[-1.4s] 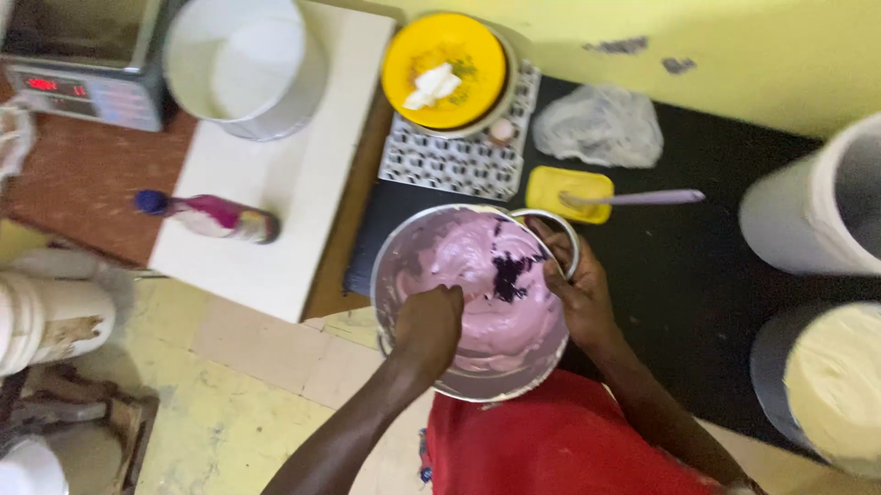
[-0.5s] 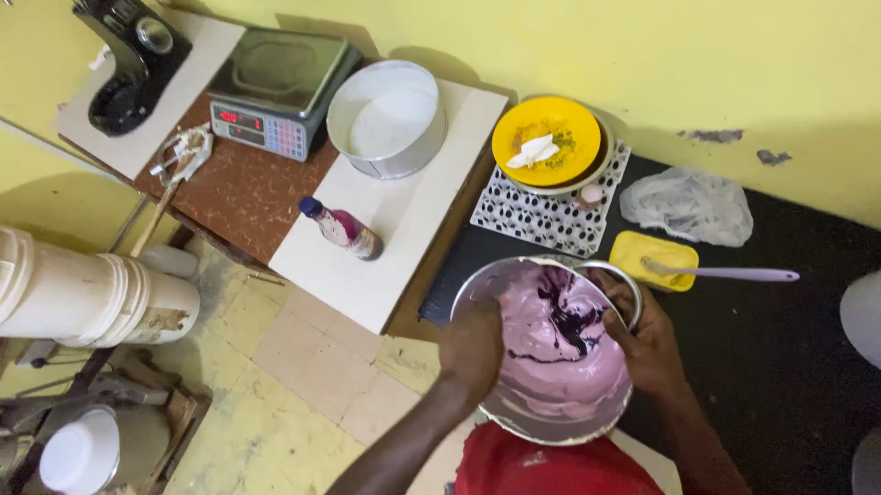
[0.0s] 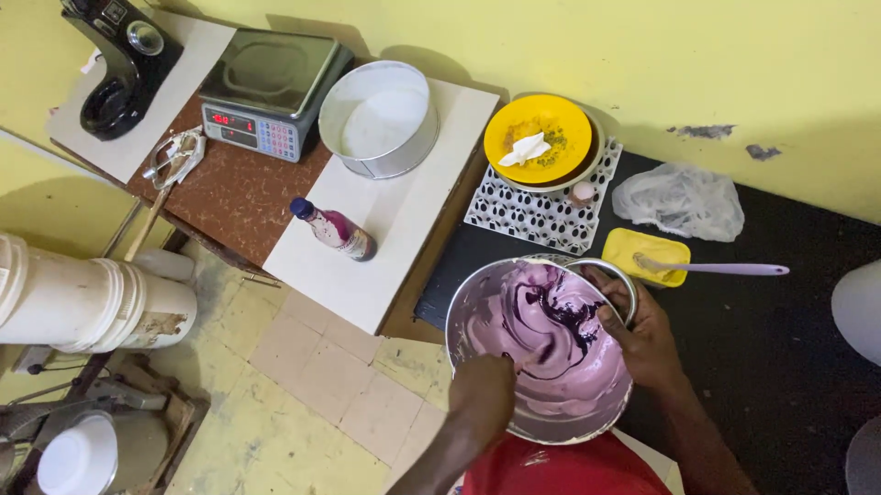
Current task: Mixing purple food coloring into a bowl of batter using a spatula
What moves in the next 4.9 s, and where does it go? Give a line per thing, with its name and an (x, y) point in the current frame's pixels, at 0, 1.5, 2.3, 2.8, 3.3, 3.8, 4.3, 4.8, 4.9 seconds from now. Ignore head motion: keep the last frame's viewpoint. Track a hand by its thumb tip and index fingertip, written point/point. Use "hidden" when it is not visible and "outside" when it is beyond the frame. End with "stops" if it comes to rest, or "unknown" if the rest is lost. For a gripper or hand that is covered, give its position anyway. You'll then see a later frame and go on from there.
metal mixing bowl of purple batter: (540, 349) (535, 351) (530, 352) (530, 352) (536, 354) (535, 347) (530, 342) stops
pink-handled spatula: (527, 359) (483, 310) (510, 326) (505, 313) (566, 381) (504, 333) (538, 336) (537, 351) (512, 359)
left hand: (500, 392)/(495, 393) (459, 345)/(463, 333) (505, 359)/(503, 371) (499, 351)/(500, 362) (545, 391)/(550, 412) (499, 337)/(504, 335) (499, 311)/(508, 329) (491, 311)/(491, 344) (445, 299)/(456, 334)
right hand: (598, 312)/(601, 296) (590, 313)/(598, 301) (589, 314)/(596, 306) (590, 315)/(599, 309) (601, 319)/(610, 310) (589, 304)/(600, 295) (590, 304)/(600, 298) (591, 298)/(600, 292) (591, 295)/(602, 290)

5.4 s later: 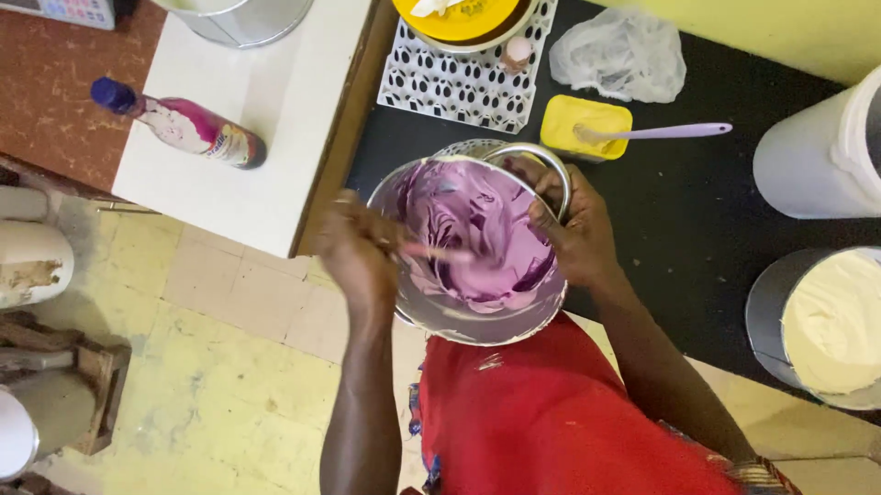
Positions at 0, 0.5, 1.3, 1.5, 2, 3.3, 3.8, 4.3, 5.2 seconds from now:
metal mixing bowl of purple batter: (467, 250) (480, 237) (471, 243) (470, 241) (453, 246) (468, 250) (473, 233) (472, 235) (452, 235)
pink-handled spatula: (435, 253) (440, 231) (448, 259) (424, 226) (419, 281) hidden hidden (439, 229) (430, 265)
left hand: (361, 214)/(390, 235) (337, 202)/(356, 246) (403, 258)/(428, 288) (310, 229)/(344, 264) (344, 295)/(372, 311) (465, 249)/(481, 268) (448, 217)/(473, 235) (366, 201)/(391, 224) (403, 236)/(416, 268)
right hand: (534, 210)/(543, 199) (564, 178)/(571, 170) (529, 186)/(539, 178) (526, 182)/(535, 176) (518, 201)/(529, 191) (535, 199)/(546, 192) (551, 179)/(567, 181) (534, 174)/(553, 178) (504, 179)/(527, 183)

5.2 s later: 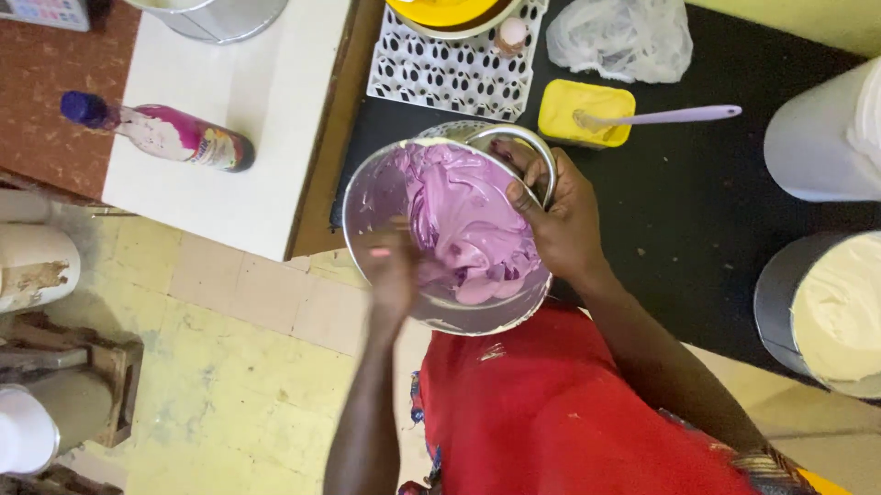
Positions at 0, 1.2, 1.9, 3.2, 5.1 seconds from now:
metal mixing bowl of purple batter: (447, 237) (450, 252) (465, 225) (479, 246) (461, 216)
pink-handled spatula: (427, 264) (404, 208) hidden hidden (433, 248)
left hand: (399, 235)/(412, 268) (327, 225)/(353, 221) (411, 211)/(426, 240) (487, 229)/(496, 249) (357, 238)/(381, 244)
right hand: (501, 178)/(526, 181) (493, 193)/(517, 189) (542, 162)/(560, 168) (546, 180)/(561, 173) (529, 160)/(548, 163)

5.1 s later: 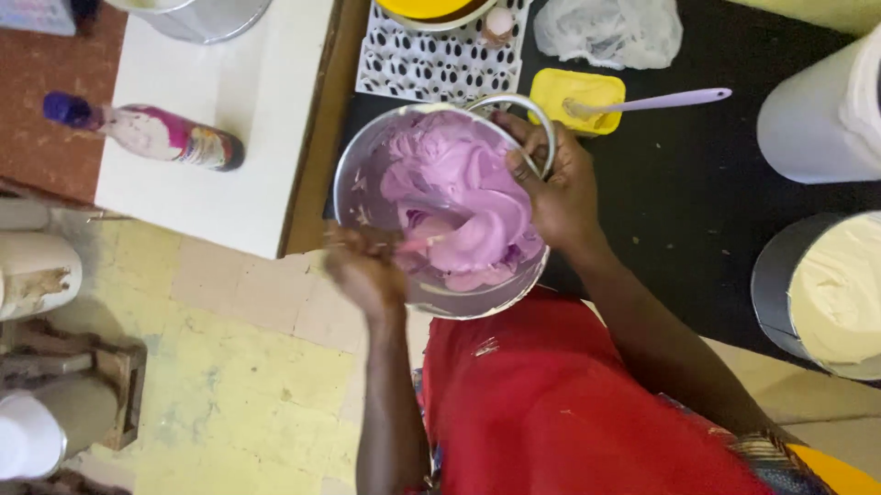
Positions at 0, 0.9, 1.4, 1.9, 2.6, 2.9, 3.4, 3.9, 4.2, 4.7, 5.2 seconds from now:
metal mixing bowl of purple batter: (442, 210) (440, 219) (456, 210) (465, 207) (452, 218) (456, 217) (456, 215) (459, 212) (450, 225) (441, 227) (450, 225)
pink-handled spatula: (418, 245) (408, 222) (416, 192) (443, 179) (426, 232) (420, 252) hidden hidden hidden (439, 229) (410, 255)
left hand: (342, 237)/(365, 242) (285, 213)/(320, 231) (357, 195)/(368, 193) (365, 161)/(386, 196) (403, 227)/(419, 261) (361, 240)/(382, 266) (489, 201)/(496, 230) (416, 163)/(423, 199) (375, 191)/(394, 205) (366, 200)/(385, 202) (368, 213)/(370, 213)
right hand: (507, 151)/(527, 153) (506, 158)/(526, 159) (531, 139)/(548, 144) (533, 135)/(550, 139) (516, 145)/(534, 146) (527, 148)/(545, 150) (523, 139)/(547, 145) (531, 150)/(550, 151) (519, 157)/(538, 157) (500, 167)/(522, 170) (525, 165)/(543, 168)

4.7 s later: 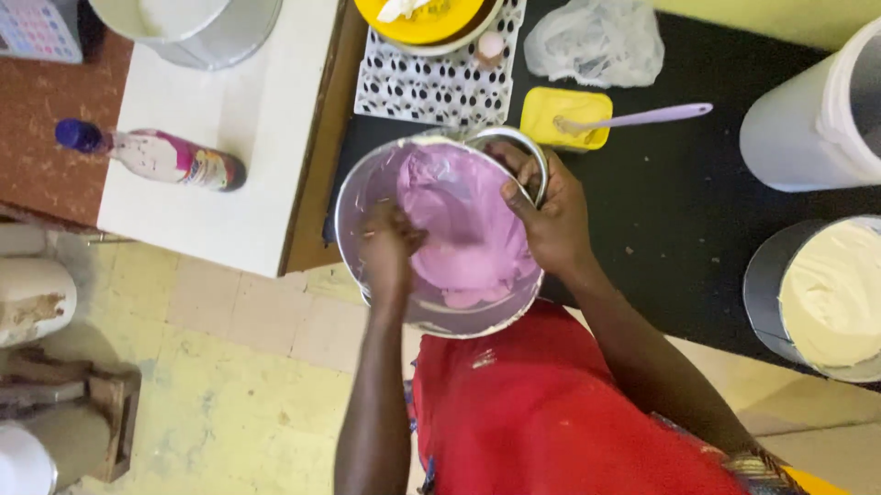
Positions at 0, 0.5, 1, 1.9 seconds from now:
pink-handled spatula: (438, 241) (409, 266) (438, 257) (447, 249)
left hand: (366, 213)/(384, 215) (368, 226)/(370, 226) (360, 237)/(387, 251) (378, 200)/(401, 223)
right hand: (497, 177)/(518, 180) (520, 176)/(538, 178) (513, 174)/(535, 176) (517, 177)/(536, 184)

